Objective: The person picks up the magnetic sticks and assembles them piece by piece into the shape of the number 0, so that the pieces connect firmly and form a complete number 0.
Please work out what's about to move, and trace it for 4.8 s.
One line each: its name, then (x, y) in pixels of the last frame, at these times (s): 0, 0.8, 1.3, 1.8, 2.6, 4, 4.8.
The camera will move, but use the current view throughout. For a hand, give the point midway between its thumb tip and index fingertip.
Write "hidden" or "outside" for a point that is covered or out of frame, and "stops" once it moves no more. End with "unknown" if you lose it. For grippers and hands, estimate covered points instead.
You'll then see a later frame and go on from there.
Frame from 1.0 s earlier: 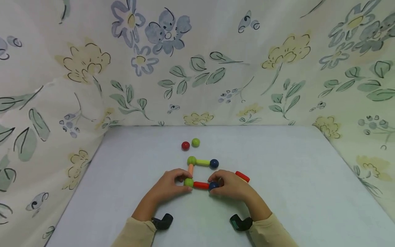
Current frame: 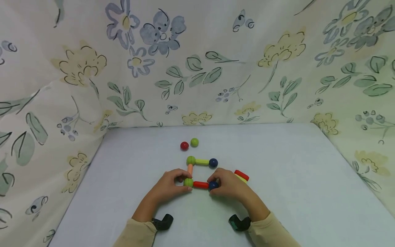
red magnetic stick: (242, 175) (242, 175) (242, 175) (238, 172) (231, 162) (225, 164) (225, 164)
lime green magnetic stick: (242, 179) (242, 179) (242, 179) (242, 179) (242, 179) (238, 179) (228, 175)
right hand: (208, 189) (209, 189) (212, 185) (238, 173) (229, 166) (240, 178) (228, 179)

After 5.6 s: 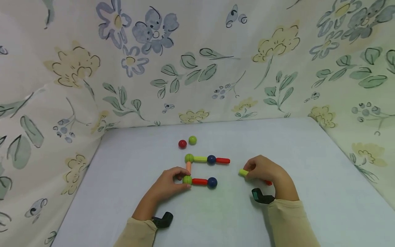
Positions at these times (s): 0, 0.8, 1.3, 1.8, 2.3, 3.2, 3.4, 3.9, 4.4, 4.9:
dark blue magnetic ball: (212, 183) (212, 183) (212, 183) (208, 181) (203, 178) (203, 186) stops
red magnetic stick: (223, 161) (223, 161) (223, 161) (220, 162) (212, 158) stops
lime green magnetic stick: (245, 174) (222, 184) (221, 183) (218, 180) (212, 177) (210, 186) (210, 185) (211, 184) (215, 185) (215, 185)
multicolored magnetic stick-and-ball assembly: (188, 169) (188, 169) (188, 169) (185, 170) (178, 171) stops
right hand: (245, 177) (223, 186) (221, 184) (215, 184) (207, 180) (207, 188) (207, 188) (207, 188) (206, 170) (191, 143)

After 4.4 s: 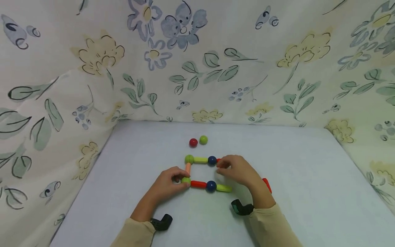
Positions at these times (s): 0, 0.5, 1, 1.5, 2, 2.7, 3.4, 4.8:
lime green magnetic ball: (203, 140) (203, 140) (212, 145) (239, 156) (235, 164) (234, 161) (234, 160) hidden
right hand: (216, 171) (203, 142) (212, 146) (237, 157) (231, 164) (232, 161) (232, 159) (193, 148)

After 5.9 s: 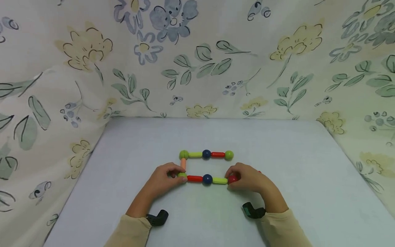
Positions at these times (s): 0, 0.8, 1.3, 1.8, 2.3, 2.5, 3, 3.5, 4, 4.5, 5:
red magnetic stick: (260, 176) (260, 176) (260, 176) (260, 176) (260, 176) (261, 179) (240, 166) (232, 166) stops
right hand: (228, 184) (225, 182) (229, 178) (228, 181) (254, 169) (259, 175) (236, 163) (230, 157) (229, 158) (227, 163) (225, 179)

